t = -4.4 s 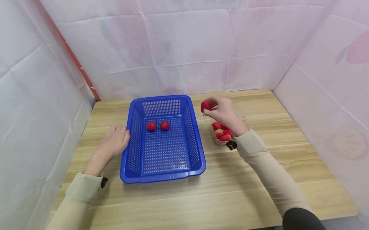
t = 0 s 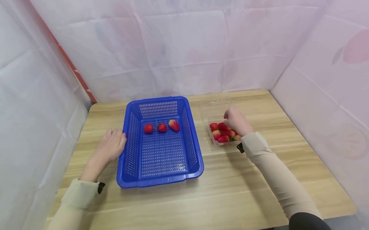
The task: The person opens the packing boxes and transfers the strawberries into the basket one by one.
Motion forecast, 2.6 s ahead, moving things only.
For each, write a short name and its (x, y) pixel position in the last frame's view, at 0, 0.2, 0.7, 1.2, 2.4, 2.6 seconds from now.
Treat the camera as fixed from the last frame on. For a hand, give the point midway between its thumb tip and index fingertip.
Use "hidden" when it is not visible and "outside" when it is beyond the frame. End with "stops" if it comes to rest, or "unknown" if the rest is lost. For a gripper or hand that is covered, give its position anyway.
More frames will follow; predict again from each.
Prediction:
large red and yellow strawberry: (224, 127) (224, 127) (222, 127) (221, 128) (197, 112) (187, 114)
right hand: (232, 120) (232, 123) (230, 127) (230, 128) (202, 112) (192, 115)

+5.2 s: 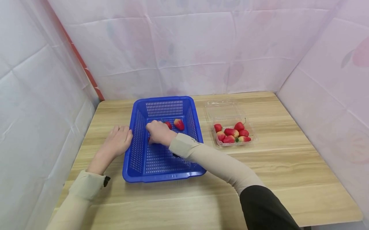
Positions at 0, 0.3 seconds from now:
right hand: (152, 139) (153, 130)

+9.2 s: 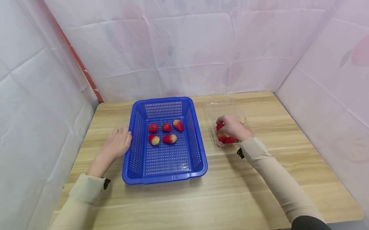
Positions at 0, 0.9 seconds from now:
small all-red strawberry: (220, 127) (206, 117)
right hand: (224, 129) (209, 120)

